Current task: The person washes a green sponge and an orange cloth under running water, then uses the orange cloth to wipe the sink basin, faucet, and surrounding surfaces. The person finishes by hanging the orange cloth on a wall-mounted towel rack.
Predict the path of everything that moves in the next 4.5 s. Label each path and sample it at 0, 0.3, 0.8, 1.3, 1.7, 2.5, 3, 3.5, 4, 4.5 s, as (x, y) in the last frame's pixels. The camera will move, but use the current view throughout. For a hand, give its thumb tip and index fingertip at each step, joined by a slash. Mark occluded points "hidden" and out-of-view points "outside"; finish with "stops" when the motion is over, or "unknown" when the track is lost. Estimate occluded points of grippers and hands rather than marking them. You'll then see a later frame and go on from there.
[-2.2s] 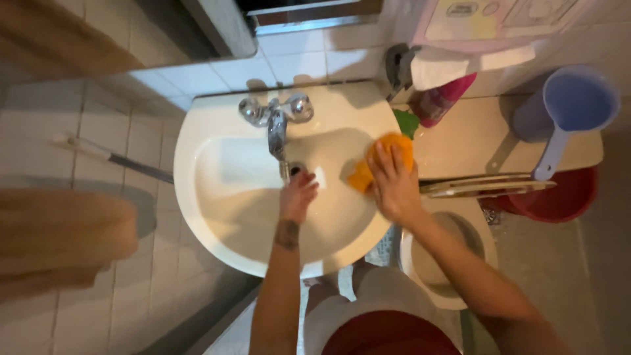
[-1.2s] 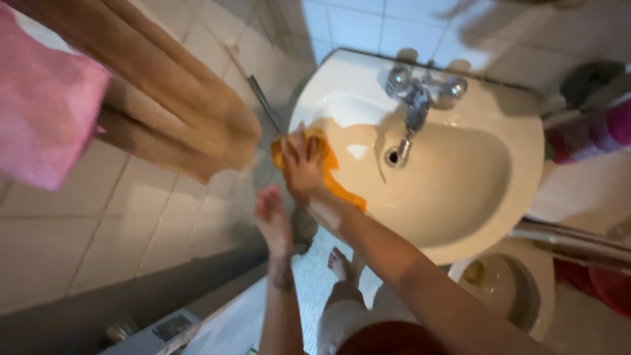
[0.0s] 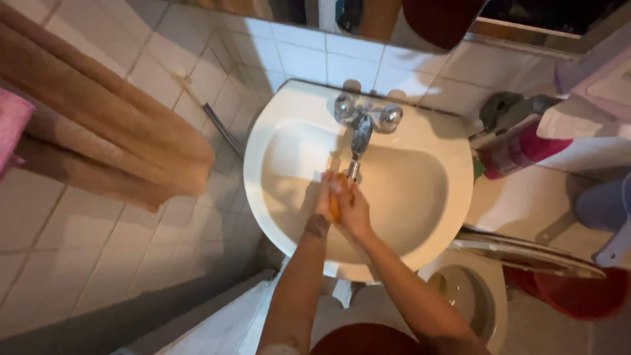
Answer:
orange cloth: (336, 197) (346, 219) (340, 205) (332, 187) (356, 202) (340, 186) (352, 189) (357, 192) (322, 191) (342, 195)
left hand: (328, 175)/(343, 178) (344, 192)/(349, 191) (324, 176)/(322, 168) (342, 198)/(343, 185) (341, 213)/(342, 208) (344, 187)/(344, 189) (334, 191)/(356, 188) (339, 179)/(347, 179) (328, 196)/(320, 183) (327, 178)/(338, 175)
right hand: (340, 194)/(339, 193) (354, 188)/(348, 195) (357, 206)/(348, 187) (338, 200)/(340, 199) (349, 185)/(338, 185) (346, 187)/(338, 189) (354, 185)/(353, 181) (351, 187)/(349, 192) (348, 183)/(344, 179) (358, 182)/(350, 185)

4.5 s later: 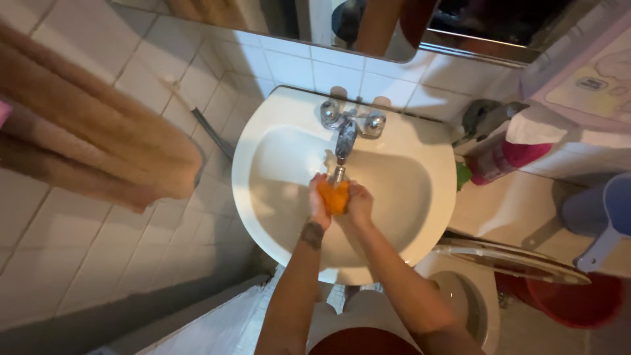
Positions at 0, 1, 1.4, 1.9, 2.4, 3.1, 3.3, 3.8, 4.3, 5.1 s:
orange cloth: (334, 195) (326, 186) (337, 195) (331, 194) (340, 200) (334, 211) (350, 210) (388, 201) (414, 150) (434, 163)
left hand: (319, 178)/(330, 175) (331, 180)/(335, 177) (349, 189)/(343, 176) (340, 193)/(334, 182) (350, 201)/(347, 189) (337, 196)/(342, 190) (344, 193)/(350, 189) (374, 172)/(375, 171) (402, 202)/(386, 178) (384, 114)/(388, 114)
right hand: (351, 183)/(342, 186) (320, 209)/(328, 198) (339, 207)/(333, 189) (332, 208)/(324, 186) (350, 216)/(328, 191) (332, 223)/(323, 208) (345, 229)/(345, 216) (374, 219)/(379, 186) (428, 151)/(437, 127) (408, 173)/(439, 147)

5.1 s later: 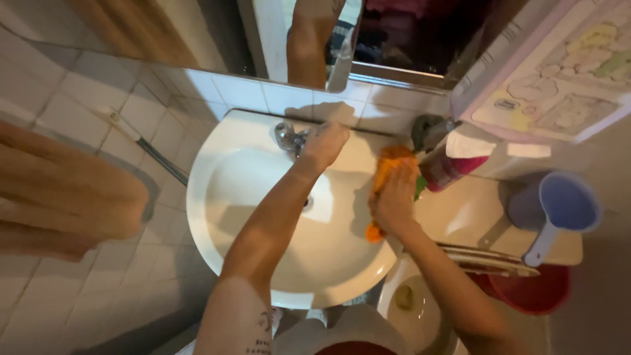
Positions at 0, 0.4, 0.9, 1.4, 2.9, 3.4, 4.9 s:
orange cloth: (391, 182) (392, 206) (319, 279) (194, 201) (292, 157) (290, 156) (307, 226)
chrome faucet knob: (330, 137) (325, 144) stops
left hand: (338, 139)/(342, 139) (330, 151)/(331, 153) (182, 234)/(177, 221) (171, 299)/(164, 289) (261, 261)/(261, 253) (273, 258)/(273, 250) (279, 235)/(282, 228)
right hand: (369, 194)/(394, 167) (386, 233)/(385, 204) (329, 323)/(316, 278) (171, 216)/(188, 184) (292, 167)/(306, 146) (294, 169)/(303, 150) (304, 204)/(301, 203)

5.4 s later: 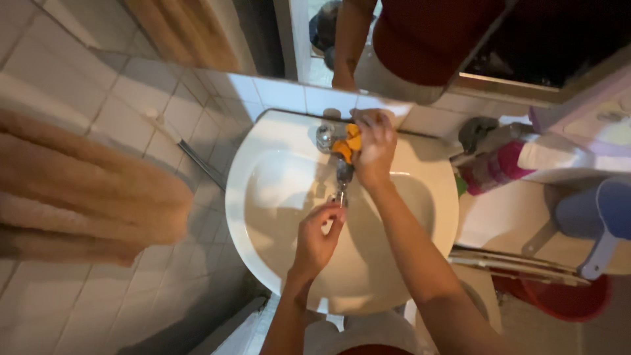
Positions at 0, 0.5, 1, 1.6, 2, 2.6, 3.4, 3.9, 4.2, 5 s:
orange cloth: (349, 144) (392, 148) (385, 162) (358, 156) (364, 158) (382, 159) (349, 165) (310, 164) (305, 153) (339, 117)
left hand: (342, 214)/(342, 209) (331, 222)/(330, 215) (337, 218)/(337, 209) (372, 188)/(358, 159) (364, 190)/(359, 178) (346, 155)/(338, 145) (327, 176)/(333, 162) (293, 162)/(293, 141) (316, 176)/(306, 146) (346, 104)/(338, 108)
right hand: (354, 149)/(358, 122) (427, 124)/(411, 123) (390, 127)/(403, 133) (345, 133)/(358, 131) (359, 141)/(356, 129) (372, 174)/(372, 154) (363, 176)/(348, 164) (418, 189)/(414, 184) (393, 170)/(389, 168) (440, 205)/(435, 200)

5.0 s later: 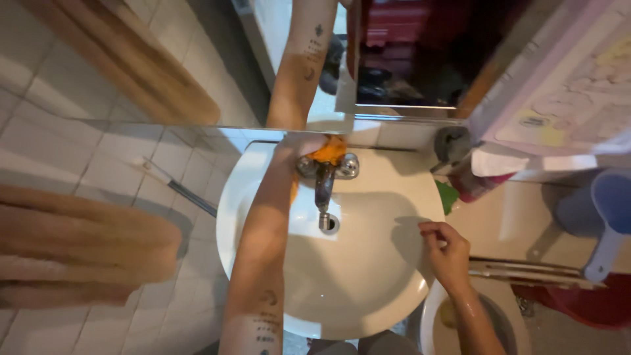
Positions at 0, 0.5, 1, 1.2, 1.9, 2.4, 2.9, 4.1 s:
orange cloth: (323, 153) (305, 159) (415, 156) (419, 175) (356, 220) (340, 180) (343, 183) (301, 169)
left hand: (327, 141)/(322, 144) (348, 148)/(341, 148) (421, 139)/(420, 139) (434, 165)/(425, 164) (325, 195)/(334, 184) (336, 138)/(341, 132) (331, 155)/(334, 152) (292, 188)/(283, 172)
right hand: (428, 231)/(423, 226) (461, 247)/(455, 241) (468, 250)/(465, 242) (445, 216)/(478, 189) (387, 235)/(383, 228) (341, 200)/(346, 178) (352, 217)/(352, 202) (317, 160)/(303, 153)

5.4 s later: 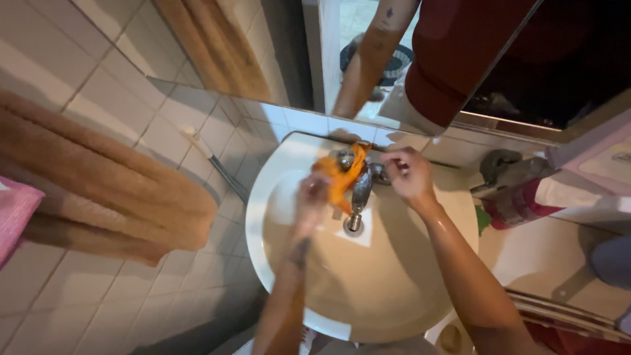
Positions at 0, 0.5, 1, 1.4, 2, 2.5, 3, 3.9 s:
orange cloth: (341, 177) (317, 161) (338, 165) (338, 160) (372, 176) (366, 182) (370, 205) (416, 226)
left hand: (331, 180)/(332, 176) (314, 165)/(308, 152) (354, 134)/(332, 128) (324, 165)/(320, 158) (371, 149)/(376, 138) (368, 161)/(378, 156) (376, 218)/(361, 186) (373, 295)/(377, 283)
right hand: (389, 161)/(384, 156) (441, 193)/(438, 185) (476, 225)/(474, 215) (489, 246)/(485, 237) (458, 248)/(453, 239) (471, 266)/(466, 256) (430, 242)/(427, 237) (409, 195)/(424, 182)

